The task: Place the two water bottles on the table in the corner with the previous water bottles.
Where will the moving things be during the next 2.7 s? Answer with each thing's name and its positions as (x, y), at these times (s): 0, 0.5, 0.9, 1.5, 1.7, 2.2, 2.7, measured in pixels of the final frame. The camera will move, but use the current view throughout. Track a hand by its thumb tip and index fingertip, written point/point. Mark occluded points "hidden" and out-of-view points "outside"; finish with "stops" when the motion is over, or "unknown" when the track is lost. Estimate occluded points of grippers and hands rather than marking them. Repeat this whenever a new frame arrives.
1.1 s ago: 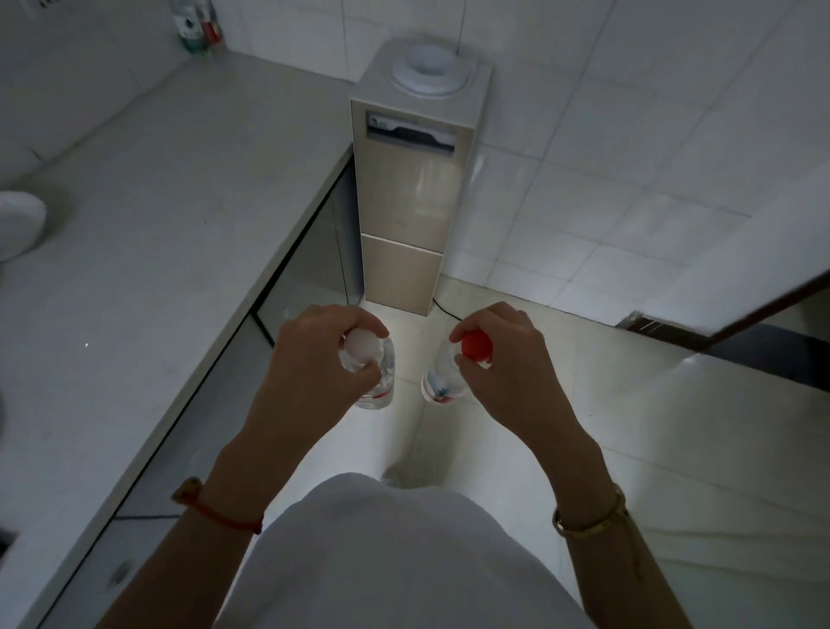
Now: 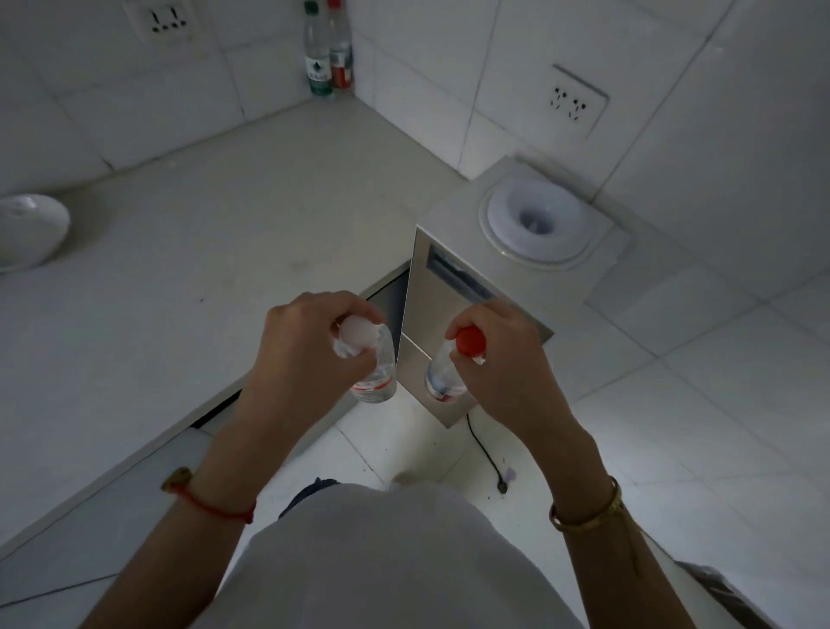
clear water bottle with white cap: (367, 359) (373, 255) (343, 171) (317, 71) (318, 54) (334, 44) (335, 43)
water bottle with red cap and red-blue label: (451, 367) (433, 262) (398, 189) (368, 78) (368, 64) (362, 42) (354, 38)
left hand: (367, 355)/(379, 324) (373, 246)/(379, 219) (346, 165)/(350, 141) (321, 66)/(322, 46) (324, 48)/(324, 30) (334, 36)/(336, 21) (333, 27)/(339, 16)
right hand: (452, 354)/(454, 335) (435, 249)/(431, 230) (400, 174)/(395, 156) (369, 63)/(362, 48) (369, 45)/(362, 34) (365, 22)/(357, 14) (352, 18)/(346, 8)

